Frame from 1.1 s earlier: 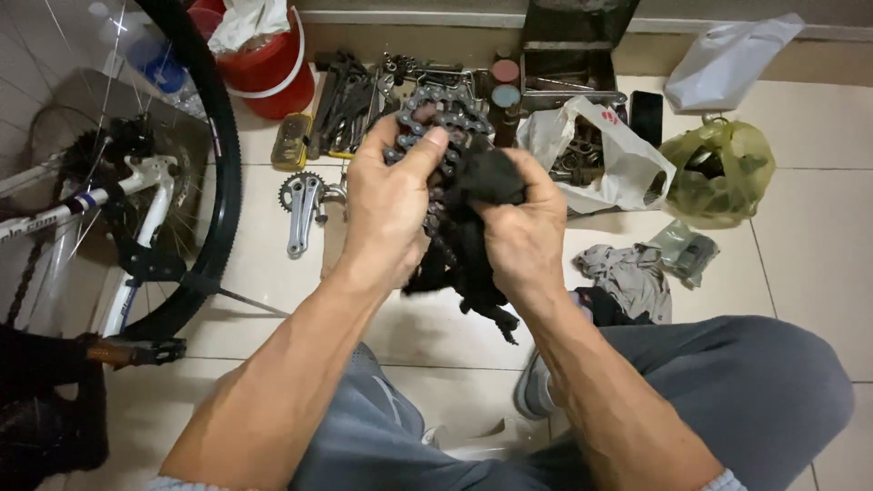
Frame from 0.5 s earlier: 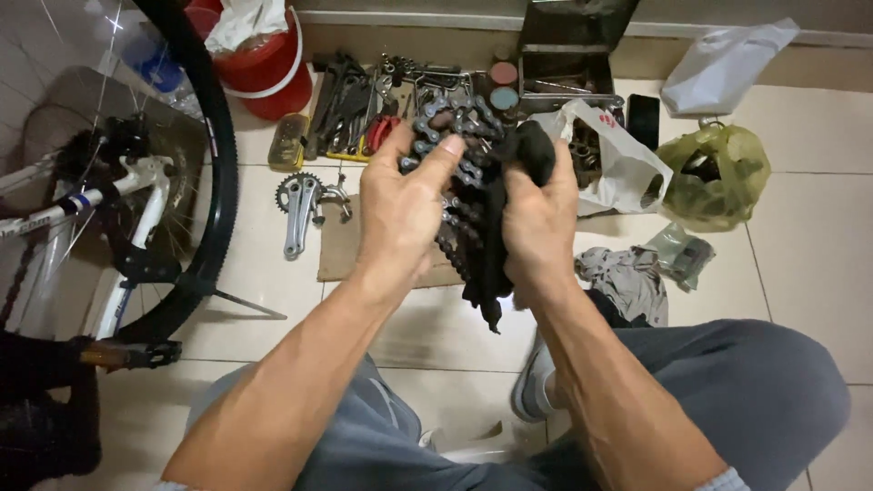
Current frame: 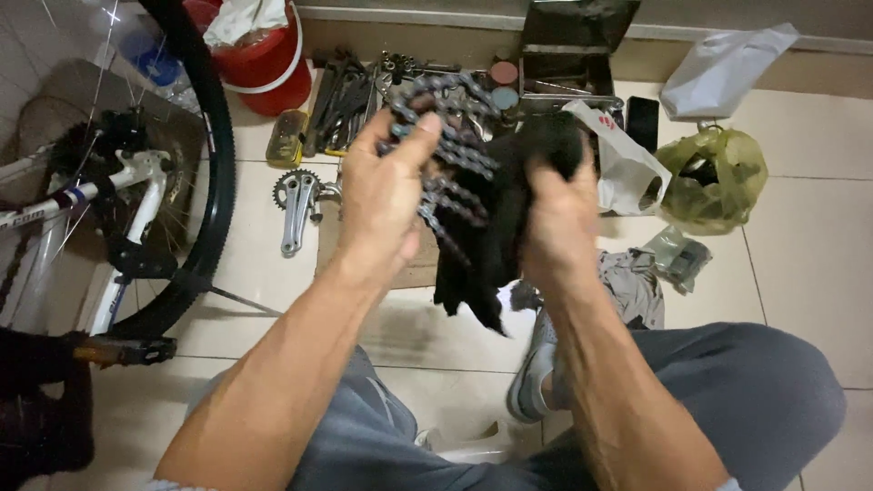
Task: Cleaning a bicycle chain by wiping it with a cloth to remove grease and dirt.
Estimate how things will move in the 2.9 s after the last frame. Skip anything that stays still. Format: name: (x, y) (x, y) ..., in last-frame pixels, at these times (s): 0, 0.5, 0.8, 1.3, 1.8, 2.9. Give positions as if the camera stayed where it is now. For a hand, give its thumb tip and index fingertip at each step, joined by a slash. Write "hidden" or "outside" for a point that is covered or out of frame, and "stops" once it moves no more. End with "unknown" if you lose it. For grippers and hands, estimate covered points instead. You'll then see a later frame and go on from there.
metal bicycle chain: (442, 147) (440, 125) (430, 123) (411, 124) (420, 122) (402, 103)
black cleaning cloth: (502, 218) (482, 224) (475, 244) (488, 288) (476, 254) (468, 275)
left hand: (430, 118)/(420, 111) (412, 103)/(406, 108) (393, 98)/(388, 109) (375, 98)/(368, 105) (383, 81)/(382, 96) (358, 76)/(352, 85)
right hand: (521, 161)/(522, 141) (482, 245)/(488, 180) (477, 262)/(473, 213) (522, 283)/(509, 248) (479, 275)/(472, 202) (490, 253)/(476, 211)

